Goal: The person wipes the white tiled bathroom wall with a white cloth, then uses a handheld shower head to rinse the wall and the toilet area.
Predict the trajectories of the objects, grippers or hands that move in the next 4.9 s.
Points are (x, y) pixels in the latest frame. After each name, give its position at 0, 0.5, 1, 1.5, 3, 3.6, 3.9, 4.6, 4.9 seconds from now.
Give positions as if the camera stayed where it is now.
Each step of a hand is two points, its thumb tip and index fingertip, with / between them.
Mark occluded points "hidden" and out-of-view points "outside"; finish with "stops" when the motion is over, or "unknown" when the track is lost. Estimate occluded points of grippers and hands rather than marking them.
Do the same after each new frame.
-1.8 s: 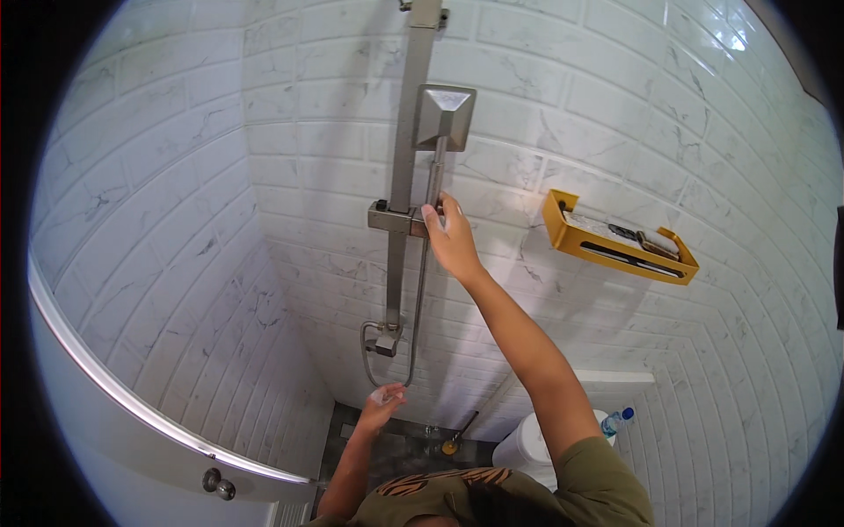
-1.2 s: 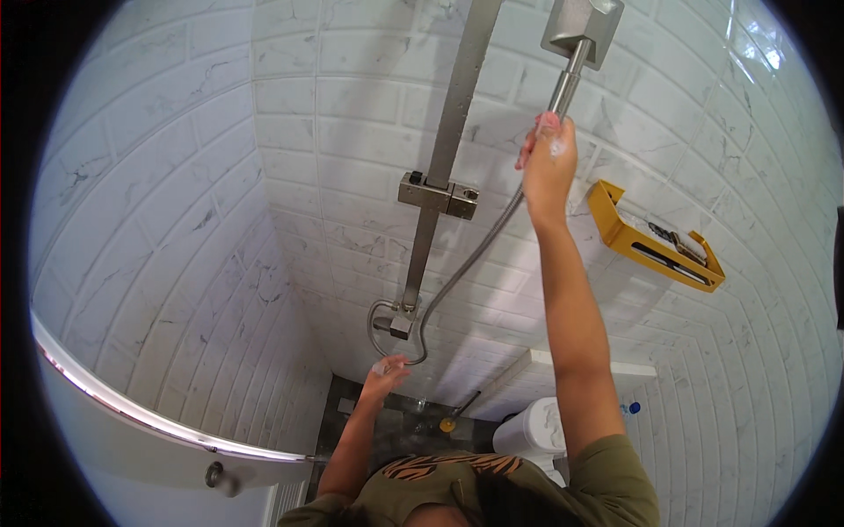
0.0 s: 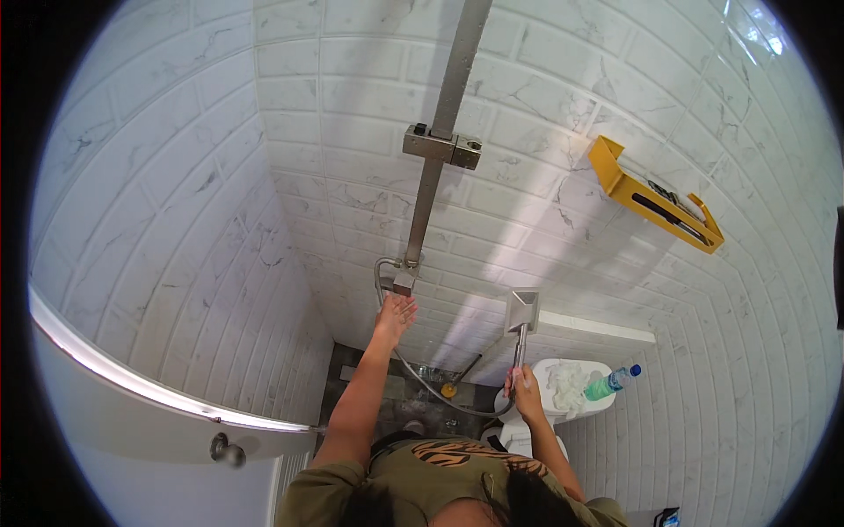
square metal handheld shower head: (522, 316) (531, 351) (556, 346) (526, 342) (658, 368) (716, 521) outside outside (725, 501)
flexible metal shower hose: (434, 393) (439, 405) (438, 419) (434, 378) (442, 385) (461, 395) (469, 378) (451, 364) (445, 395)
left hand: (392, 290)/(405, 298) (405, 282)/(417, 283) (392, 282)/(403, 287) (388, 274)/(403, 283) (501, 424)/(512, 407) (484, 419)/(481, 410) (504, 405)/(500, 398) (488, 389)/(483, 384) (487, 429)/(490, 417)
right hand: (517, 368)/(509, 376) (522, 403)/(515, 409) (538, 396)/(531, 401) (518, 393)/(514, 400) (615, 391)/(612, 384) (695, 502)/(696, 494) (688, 523)/(690, 516) (695, 507)/(698, 498) (699, 481)/(702, 471)

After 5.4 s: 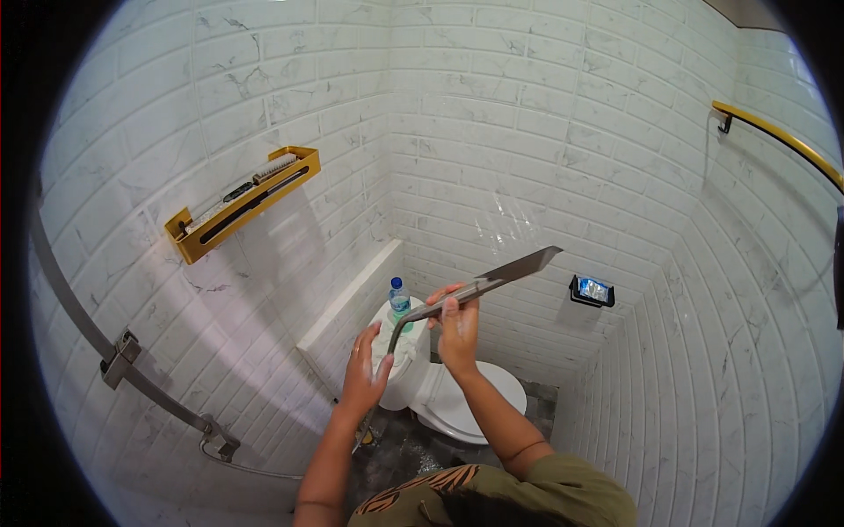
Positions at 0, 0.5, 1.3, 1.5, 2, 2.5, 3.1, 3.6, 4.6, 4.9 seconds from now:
square metal handheld shower head: (512, 270) (451, 277) (423, 196) (420, 197) (409, 203) (419, 203) (430, 188) (426, 185) (498, 207) (541, 253)
flexible metal shower hose: (365, 427) (372, 399) (427, 344) (419, 336) (429, 349) (431, 346) (436, 336) (403, 332) (299, 417) (294, 434)
white toilet lid: (480, 399) (480, 399) (473, 403) (472, 404) (472, 406) (471, 408) (477, 393) (436, 362) (423, 359) (423, 359)
left hand: (392, 357)/(378, 326) (406, 330)/(409, 320) (423, 258)/(417, 257) (419, 259)/(414, 258) (411, 265)/(406, 265) (422, 264)/(415, 264) (427, 247)/(422, 248) (416, 247)/(411, 247) (454, 267)/(452, 259) (472, 292)/(472, 281)
right hand: (451, 299)/(449, 288) (418, 325)/(423, 303) (492, 428)/(493, 434) (493, 424)/(493, 430) (501, 424)/(499, 431) (505, 425)/(502, 433) (514, 419)/(507, 423) (419, 379)/(422, 382) (472, 279)/(472, 265) (487, 278)/(485, 271)

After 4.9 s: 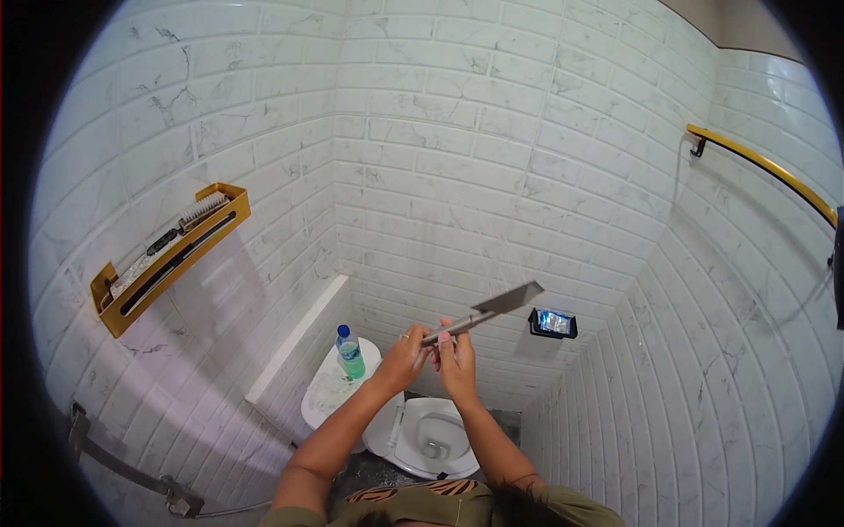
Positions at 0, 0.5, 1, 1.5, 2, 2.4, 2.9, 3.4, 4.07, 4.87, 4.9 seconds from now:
square metal handheld shower head: (504, 302) (579, 315) (606, 313) (590, 298) (555, 277) (523, 262) (532, 276) (560, 307) (573, 369) (565, 402) (564, 403)
flexible metal shower hose: (256, 507) (389, 388) (341, 440) (339, 443) (326, 447) (313, 452) (314, 455) (323, 457) (336, 479) (374, 511) (376, 513)
left hand: (429, 346)/(428, 334) (402, 389)/(396, 376) (353, 443)/(344, 436) (350, 446)/(343, 440) (335, 447)/(330, 445) (324, 451)/(318, 448) (325, 453)/(318, 450) (333, 457)/(327, 454) (346, 481)/(341, 476) (386, 511)/(379, 505) (389, 512)/(382, 506)
right hand: (445, 334)/(441, 324) (524, 320)/(513, 313) (544, 320)/(534, 312) (525, 308)/(515, 299) (487, 294)/(478, 285) (452, 288)/(442, 276) (461, 298)/(452, 289) (495, 330)/(489, 324) (514, 394)/(510, 389) (531, 437)/(527, 437) (531, 438)/(527, 438)

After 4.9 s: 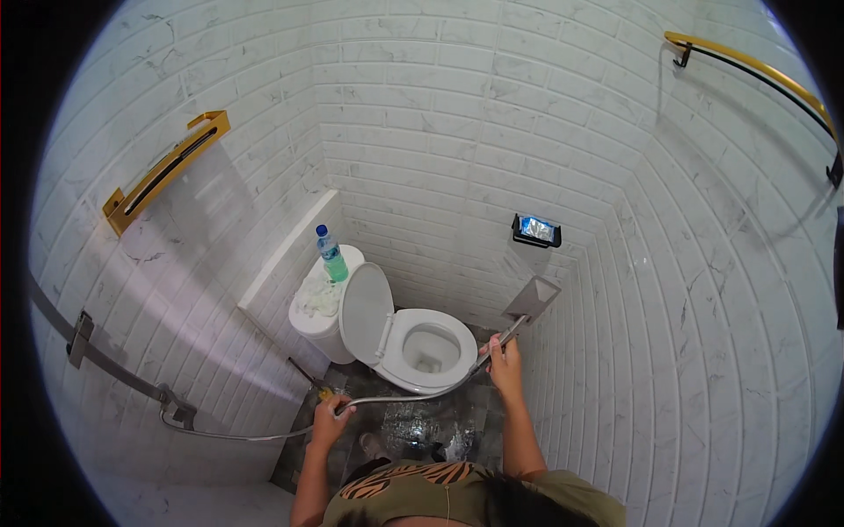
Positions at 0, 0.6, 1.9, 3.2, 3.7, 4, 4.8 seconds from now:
square metal handheld shower head: (531, 303) (512, 302) (530, 248) (633, 337) (649, 357) (652, 358) (636, 350)
flexible metal shower hose: (340, 410) (348, 406) (327, 396) (362, 385) (369, 387) (371, 389) (371, 397)
left hand: (353, 410)/(347, 403) (362, 406)/(357, 400) (337, 397)/(331, 390) (368, 388)/(368, 380) (375, 389)/(376, 381) (377, 393)/(377, 384) (379, 399)/(379, 390)
right hand: (495, 339)/(492, 339) (487, 344)/(484, 344) (448, 256)/(449, 241) (564, 307)/(567, 292) (587, 322)/(590, 308) (594, 330)/(597, 316) (583, 339)/(582, 331)

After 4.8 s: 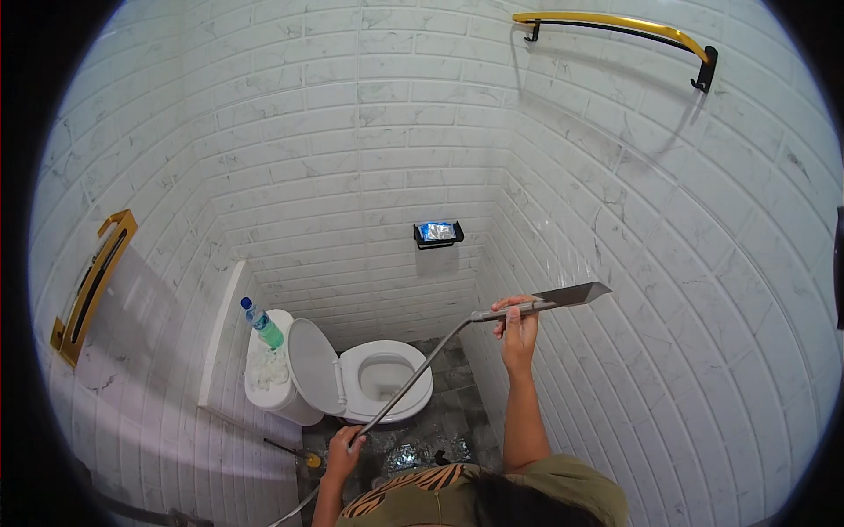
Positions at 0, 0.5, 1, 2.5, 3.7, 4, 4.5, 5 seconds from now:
square metal handheld shower head: (566, 296) (545, 300) (519, 315) (497, 328) (440, 316) (472, 309) (525, 298) (514, 282)
flexible metal shower hose: (356, 439) (357, 439) (351, 447) (346, 455) (347, 456) (350, 453) (355, 435) (355, 437)
left hand: (364, 437)/(360, 429) (365, 441)/(362, 433) (359, 449)/(355, 440) (355, 456)/(351, 447) (356, 457)/(353, 449) (359, 454)/(355, 445) (365, 437)/(358, 428) (363, 438)/(357, 429)
right hand: (515, 307)/(512, 301) (503, 319)/(500, 317) (484, 336)/(480, 338) (455, 339)/(450, 331) (439, 355)/(440, 359) (444, 334)/(440, 331) (471, 305)/(467, 291) (458, 292)/(451, 279)

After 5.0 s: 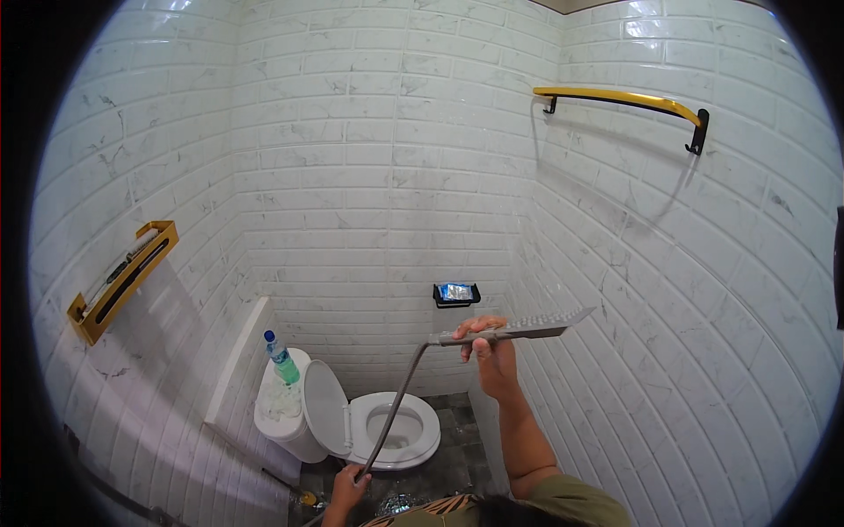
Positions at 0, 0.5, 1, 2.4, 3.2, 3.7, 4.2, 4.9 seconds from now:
square metal handheld shower head: (527, 332) (546, 327) (597, 331) (512, 383) (399, 420) (311, 484) (297, 503) (299, 499)
flexible metal shower hose: (361, 474) (359, 476) (369, 474) (390, 502) outside outside outside outside
left hand: (370, 477)/(364, 467) (368, 478)/(361, 470) (378, 475)/(373, 467) (399, 504)/(395, 498) outside/(349, 522) outside outside outside
right hand: (479, 338)/(474, 328) (495, 336)/(492, 323) (548, 338)/(545, 328) (500, 409)/(495, 411) (405, 452)/(407, 457) (334, 513)/(341, 515) (325, 523)/(332, 523) (323, 519)/(329, 520)

